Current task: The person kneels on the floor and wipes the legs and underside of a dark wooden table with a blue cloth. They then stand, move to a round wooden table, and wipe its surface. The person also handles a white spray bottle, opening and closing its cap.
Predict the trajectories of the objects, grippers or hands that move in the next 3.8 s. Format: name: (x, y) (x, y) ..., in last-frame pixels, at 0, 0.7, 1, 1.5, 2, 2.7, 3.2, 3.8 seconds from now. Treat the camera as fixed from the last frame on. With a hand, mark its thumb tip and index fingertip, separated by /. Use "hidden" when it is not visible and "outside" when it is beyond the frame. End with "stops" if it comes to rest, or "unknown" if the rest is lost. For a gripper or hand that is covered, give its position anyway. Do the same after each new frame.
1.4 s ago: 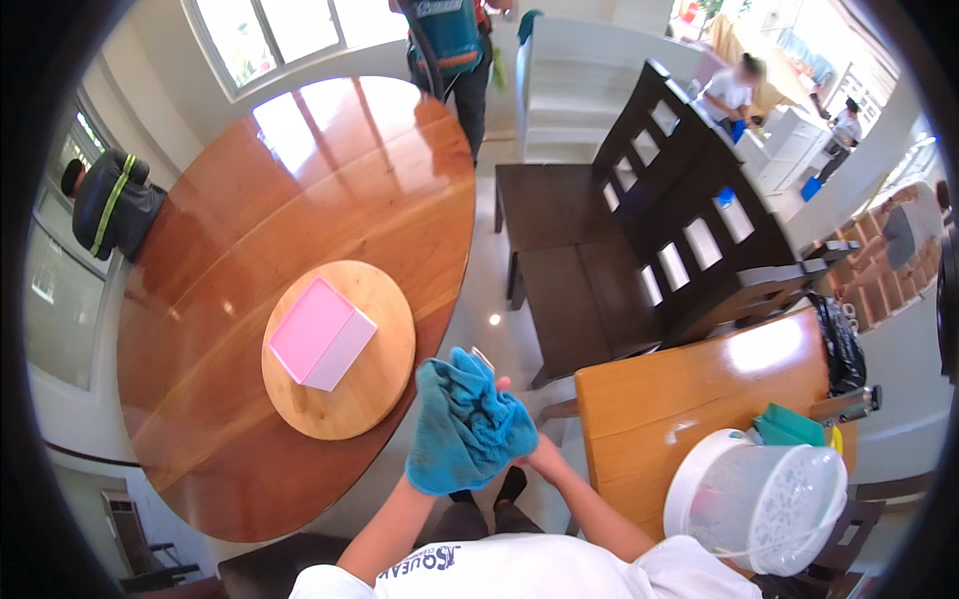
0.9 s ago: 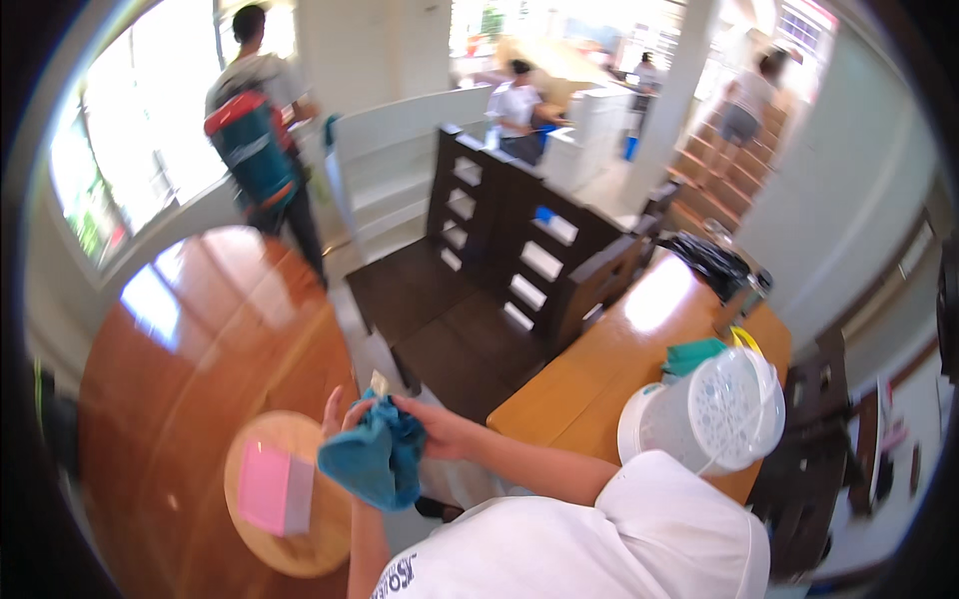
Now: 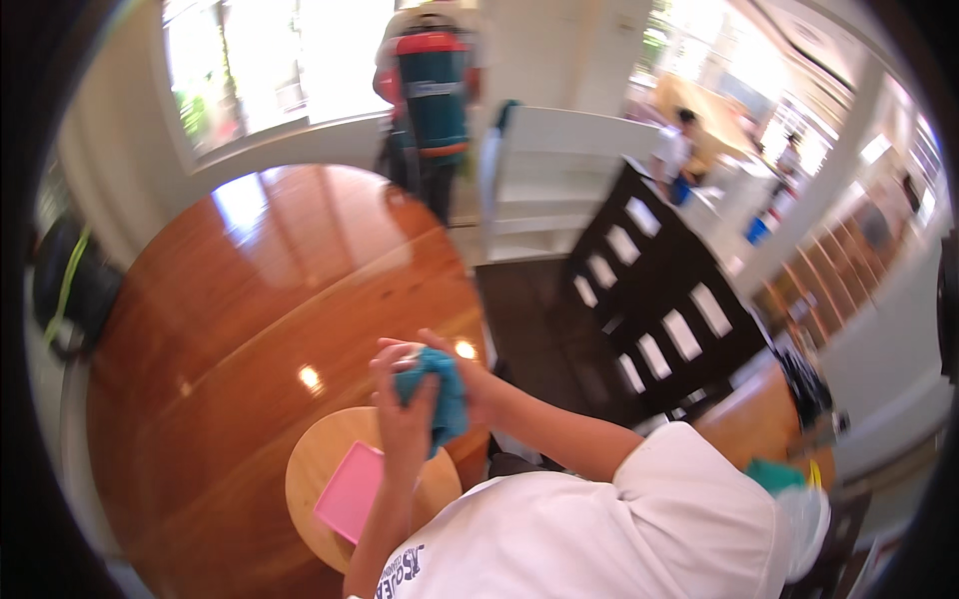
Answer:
blue cleaning cloth: (435, 394) (387, 316) (416, 297) (435, 261) (370, 197) (417, 173) (448, 189) (517, 169)
left hand: (424, 378)/(401, 350) (408, 302)/(366, 294) (401, 273)/(388, 266) (407, 273)/(355, 268) (325, 287)/(294, 287) (368, 265)/(360, 260) (382, 280)/(376, 271) (370, 288)/(364, 280)
right hand: (421, 333)/(382, 342) (400, 292)/(381, 304) (419, 261)/(394, 279) (431, 239)/(418, 250) (369, 180)/(360, 188) (417, 162)/(409, 168) (447, 174)/(442, 180) (524, 152)/(524, 157)

